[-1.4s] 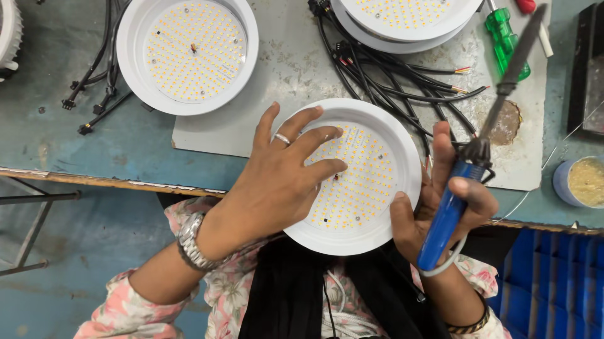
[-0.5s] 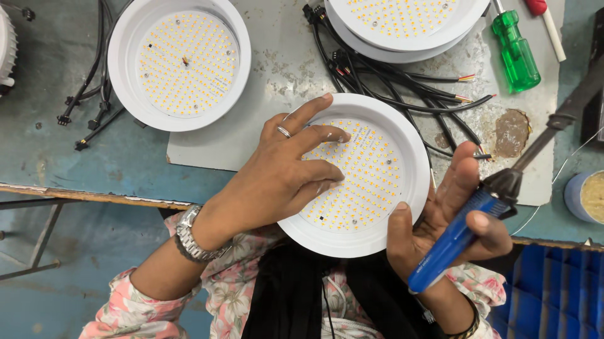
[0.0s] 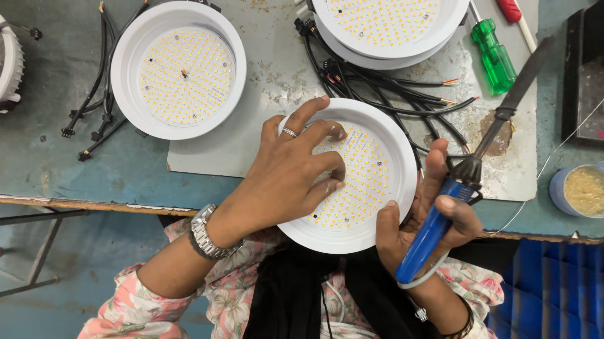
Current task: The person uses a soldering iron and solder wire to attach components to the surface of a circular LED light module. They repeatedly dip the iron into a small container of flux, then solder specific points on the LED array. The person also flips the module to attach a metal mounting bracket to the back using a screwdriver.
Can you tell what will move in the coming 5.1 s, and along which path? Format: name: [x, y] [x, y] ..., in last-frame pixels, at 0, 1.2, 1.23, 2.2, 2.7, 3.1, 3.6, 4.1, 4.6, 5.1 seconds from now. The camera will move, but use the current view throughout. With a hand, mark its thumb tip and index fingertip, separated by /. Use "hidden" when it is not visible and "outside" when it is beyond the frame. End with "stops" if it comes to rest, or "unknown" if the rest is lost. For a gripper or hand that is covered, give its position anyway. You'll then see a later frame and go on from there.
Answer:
blue-handled soldering iron: [462, 184] [444, 207] [443, 207] outside outside [564, 180] [376, 130] [368, 130] [365, 130] [360, 131]
small blue flux cup: [580, 191] [580, 191] [580, 191] [580, 191] [567, 190] [437, 194] [314, 164] [304, 163] [298, 161] [293, 163]
round white LED module: [340, 175] [343, 173] [343, 173] [308, 175] [306, 181] [326, 170] [301, 164] stops
left hand: [340, 188]/[332, 180] [330, 180]/[328, 174] [330, 180]/[328, 174] [303, 181]/[299, 172] [309, 183]/[302, 174] [312, 176]/[311, 171] [292, 164]/[291, 157] stops
right hand: [388, 197]/[436, 204] [379, 211]/[413, 227] [379, 212]/[413, 226] [543, 219]/outside [528, 201]/outside [423, 223]/[533, 213] [335, 194]/[348, 153] [330, 191]/[338, 154] [326, 185]/[334, 153] [326, 188]/[330, 152]

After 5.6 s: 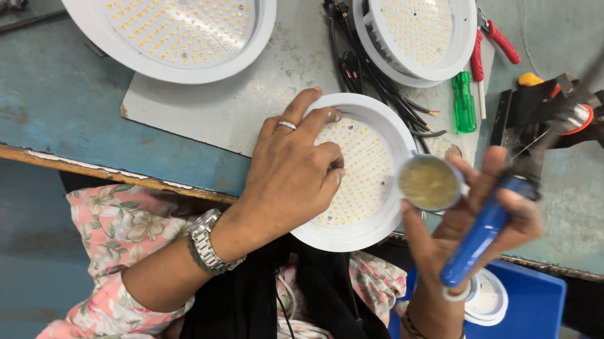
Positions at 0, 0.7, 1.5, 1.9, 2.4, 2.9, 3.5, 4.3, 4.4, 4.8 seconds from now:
blue-handled soldering iron: [519, 184] [541, 260] [565, 253] [528, 267] [497, 234] [497, 231] [536, 241] [543, 239] [542, 239] [538, 235]
small blue flux cup: [429, 183] [514, 220] [499, 208] stops
left hand: [337, 172]/[331, 165] [343, 179]/[340, 176] [336, 184]/[334, 178] [336, 183]/[335, 175] [335, 180]/[334, 172] [334, 179]/[333, 171] stops
right hand: [400, 203]/[490, 203] [485, 229]/[538, 238] [527, 248]/[563, 256] [551, 287]/[537, 270] [511, 228]/[505, 229] [507, 222]/[501, 224] [559, 236]/[544, 235] [559, 232]/[552, 231] [558, 231]/[551, 230] [555, 226]/[548, 227]

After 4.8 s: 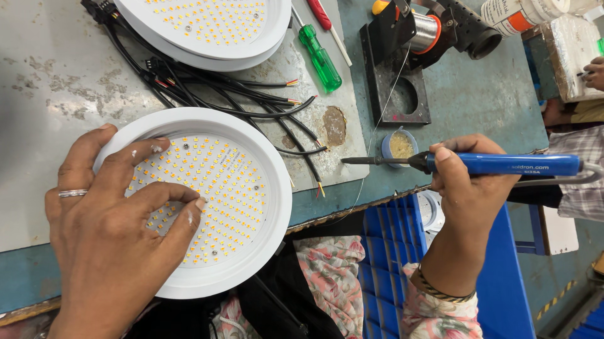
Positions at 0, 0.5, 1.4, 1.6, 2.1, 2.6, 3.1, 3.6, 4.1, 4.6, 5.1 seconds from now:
blue-handled soldering iron: [434, 163] [435, 163] [436, 169] [436, 169] [436, 161] [438, 156] [438, 156] [474, 154] [453, 162] [396, 195] [333, 198]
round white LED module: [192, 202] [192, 202] [193, 200] [193, 200] [193, 202] [193, 201] [194, 201] [193, 205] [194, 210] [208, 193] [206, 191]
right hand: [442, 148]/[440, 150] [443, 150]/[441, 152] [444, 157]/[441, 159] [443, 156]/[442, 158] [446, 145]/[444, 148] [447, 139]/[444, 143] [445, 140]/[441, 143] [491, 142]/[472, 142] [469, 150]/[456, 156] [424, 192]/[419, 193] [333, 189]/[355, 180]

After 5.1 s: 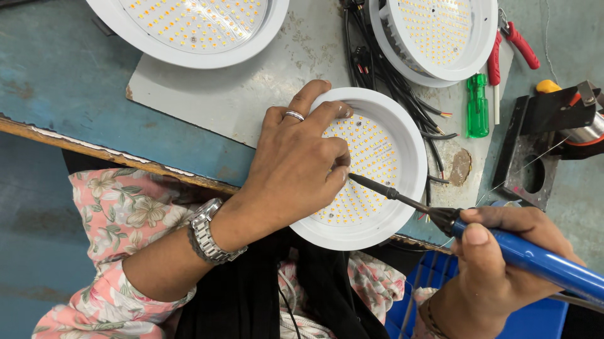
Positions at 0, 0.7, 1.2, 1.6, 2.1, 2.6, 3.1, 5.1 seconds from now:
blue-handled soldering iron: [461, 228] [477, 234] [458, 229] [450, 225] [467, 227] [449, 220] [498, 232] [501, 246]
round white LED module: [351, 169] [350, 169] [350, 171] [351, 171] [350, 171] [348, 172] [348, 172] [498, 75]
round white LED module: [191, 7] [191, 7] [191, 7] [191, 7] [191, 7] [191, 7] [191, 7] outside
left hand: [339, 169]/[335, 169] [339, 170]/[332, 170] [337, 170]/[334, 170] [335, 170]/[332, 170] [333, 170]/[332, 170] [333, 170]/[332, 170] [334, 170]/[332, 169] outside
right hand: [474, 220]/[485, 223] [498, 227]/[497, 227] [466, 220]/[480, 222] [459, 219]/[472, 221] [482, 220]/[491, 219] [457, 216]/[469, 217] [536, 238]/[536, 238] [501, 258]/[505, 248]

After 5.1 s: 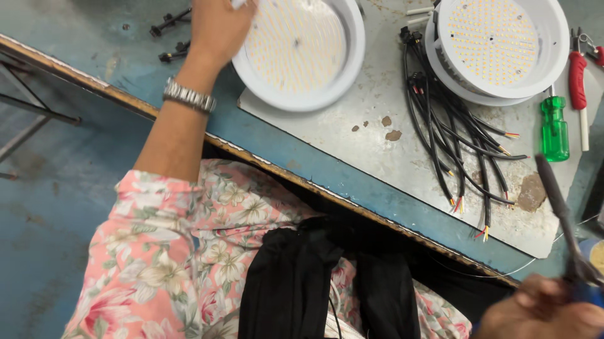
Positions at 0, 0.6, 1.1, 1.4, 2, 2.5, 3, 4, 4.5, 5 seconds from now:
blue-handled soldering iron: [585, 282] [439, 220] [440, 217] [425, 233] [426, 203] [415, 207] [415, 208] [420, 211] [530, 246] outside
small blue flux cup: [594, 256] [594, 256] [594, 256] [594, 256] [594, 256] [594, 256] [594, 256] [594, 256] [594, 256] [580, 247]
round white LED module: [296, 42] [362, 175] [367, 173] [353, 169] [352, 168] [351, 171] [352, 172] [351, 170] [348, 168] [294, 164]
left hand: outside [371, 126]/[396, 107] [358, 187]/[354, 175] [349, 169]/[350, 170] [335, 174]/[332, 171] [336, 172]/[337, 165] [336, 180]/[340, 174] [334, 178]/[331, 174] [328, 177]/[324, 170] [284, 176]/[277, 177]
right hand: [584, 296]/[593, 288] [394, 221]/[424, 225] [398, 218]/[429, 219] [372, 228]/[409, 235] [376, 208]/[409, 208] [369, 211]/[400, 211] [368, 212]/[402, 210] [371, 213]/[412, 213] unknown

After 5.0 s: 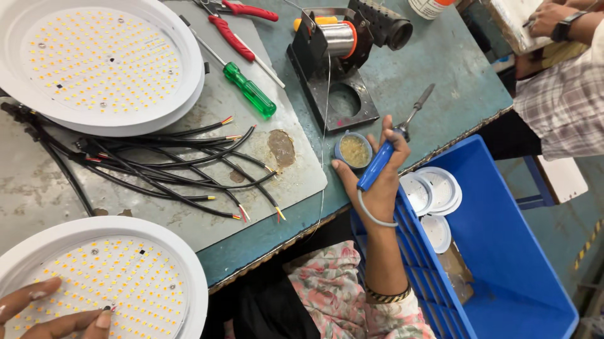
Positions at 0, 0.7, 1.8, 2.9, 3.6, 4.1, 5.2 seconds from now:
blue-handled soldering iron: [394, 139] [255, 214] [248, 223] [249, 227] [381, 187] [409, 170] [288, 236]
small blue flux cup: [353, 151] [188, 281] [183, 278] [189, 277] [316, 195] [382, 142] [312, 176]
round white LED module: [102, 303] [170, 275] [167, 273] [168, 271] [181, 267] [200, 256] [180, 265]
left hand: [111, 316]/[106, 325] [169, 287]/[153, 279] [166, 281]/[153, 275] [167, 278]/[151, 272] [183, 276]/[170, 272] [193, 270]/[183, 272] [176, 275]/[162, 277]
right hand: [335, 162]/[385, 134] [223, 288]/[229, 251] [216, 284]/[217, 263] [216, 285]/[221, 266] [308, 222]/[373, 198] [371, 166]/[406, 152] [281, 232]/[307, 209]

